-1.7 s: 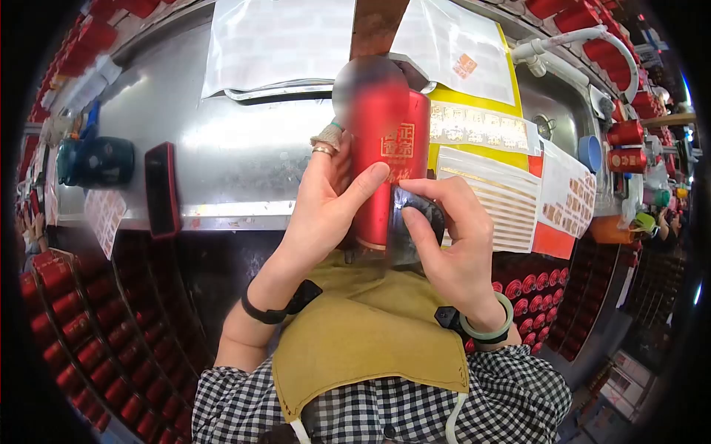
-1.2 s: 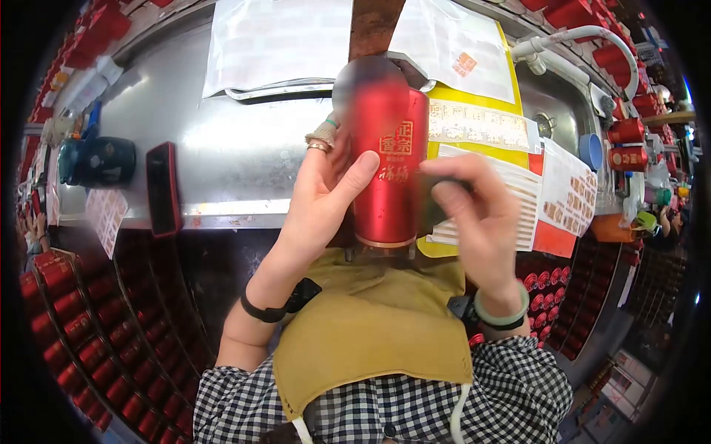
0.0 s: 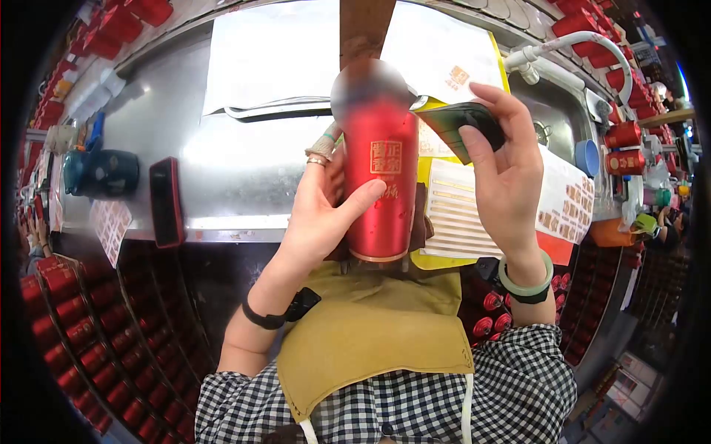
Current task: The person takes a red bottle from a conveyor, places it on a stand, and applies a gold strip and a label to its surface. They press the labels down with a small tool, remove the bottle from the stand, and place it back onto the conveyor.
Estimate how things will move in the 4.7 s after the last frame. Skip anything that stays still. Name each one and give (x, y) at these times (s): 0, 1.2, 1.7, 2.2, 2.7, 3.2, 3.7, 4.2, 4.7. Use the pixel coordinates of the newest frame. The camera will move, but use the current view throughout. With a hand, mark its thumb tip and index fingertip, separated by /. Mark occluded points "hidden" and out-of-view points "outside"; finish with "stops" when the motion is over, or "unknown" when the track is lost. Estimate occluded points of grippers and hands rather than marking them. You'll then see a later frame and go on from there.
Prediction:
red bottle with gold lettering: (380, 180) (379, 181) (379, 179) (363, 171) (405, 221) (638, 231) (630, 194) stops
small dark scraper tool: (461, 125) hidden hidden (467, 47) (539, 253) hidden hidden hidden hidden
left hand: (381, 183)/(345, 121) (316, 107)/(354, 104) (281, 134)/(340, 122) (333, 134)/(362, 136) (428, 263)/(418, 166) (405, 160)/(423, 94) (297, 127)/(289, 69) outside outside
right hand: (471, 126)/(472, 92) (374, 190)/(352, 165) (419, 164)/(392, 151) (476, 70)/(478, 32) (529, 272)/(533, 250) (644, 227)/(645, 226) (646, 193)/(648, 199) (627, 64)/(628, 40) outside

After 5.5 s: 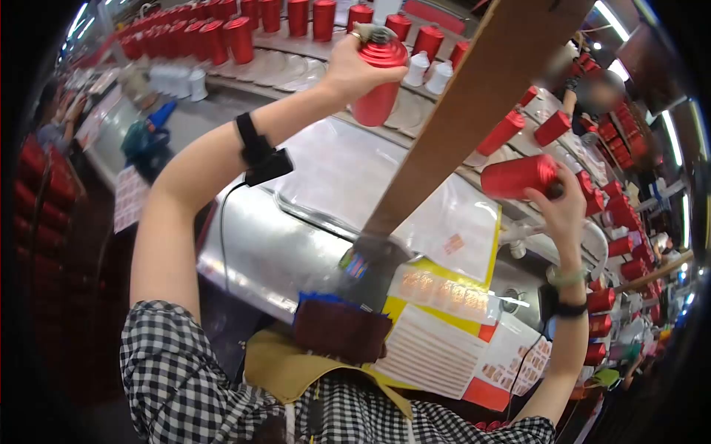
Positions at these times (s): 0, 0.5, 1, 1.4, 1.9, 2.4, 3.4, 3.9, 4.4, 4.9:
plain red bottle: (520, 179) (414, 408) (351, 389) (350, 348) (366, 322) (368, 305) stops
plain red bottle: (378, 80) (232, 151) stops
small gold decal: (453, 243) (453, 243) (453, 243) (453, 243) (453, 243) (453, 243) (506, 273) (510, 284) (510, 298) hidden
left hand: (407, 72)/(387, 41) (248, 134)/(224, 115) (286, 224)/(246, 162) (351, 384)/(366, 314) (373, 309)/(366, 282) (374, 337)/(363, 275) stops
right hand: (531, 190)/(554, 164) (452, 398)/(500, 378) (379, 408)/(414, 377) (436, 338)/(451, 333) (374, 327)/(410, 295) (451, 287)/(452, 276) (505, 266)/(501, 276) (517, 286)/(517, 289) (511, 295)/(518, 288) (483, 283)/(485, 281)

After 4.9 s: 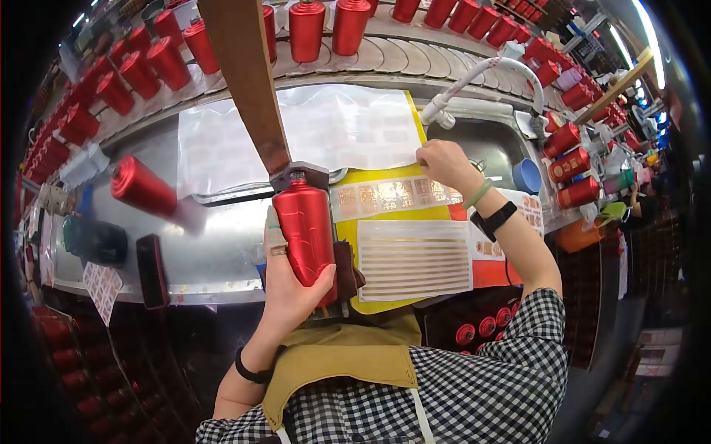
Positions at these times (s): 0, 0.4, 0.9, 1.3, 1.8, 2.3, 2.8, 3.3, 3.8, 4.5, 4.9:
small dark scraper tool: hidden hidden hidden hidden hidden (445, 141) (471, 159) hidden hidden hidden hidden
white translucent cover sheet: (337, 128) (336, 129) (337, 127) (312, 111) (243, 137) (233, 144) stops
left hand: (330, 268)/(281, 211) (328, 268)/(283, 212) (329, 268)/(280, 210) (329, 268)/(281, 208) (329, 269)/(276, 209) (328, 268)/(283, 208) (324, 265)/(278, 209) (324, 264)/(278, 210) (325, 266)/(278, 210) (331, 267)/(272, 210) (332, 268)/(314, 236)
right hand: (426, 167)/(427, 164) (424, 159)/(426, 157) (418, 155)/(424, 150) (313, 67)/(319, 43) (272, 91)/(275, 91) (433, 128)/(432, 132) (460, 143)/(452, 140) (411, 136)/(400, 128) (502, 203)/(501, 184) (500, 181)/(503, 179) (506, 197)/(506, 189)

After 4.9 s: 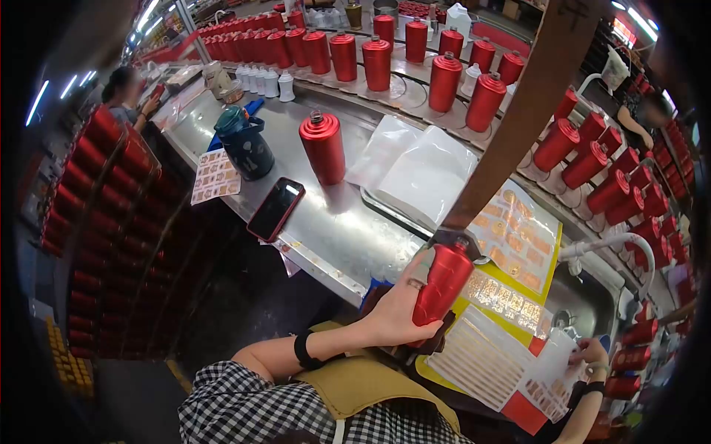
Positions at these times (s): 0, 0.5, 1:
left hand: (437, 323)/(443, 292) (439, 321)/(443, 282) (439, 320)/(435, 253)
right hand: (572, 357)/(577, 351) (569, 318)/(570, 316) (561, 295)/(562, 286)

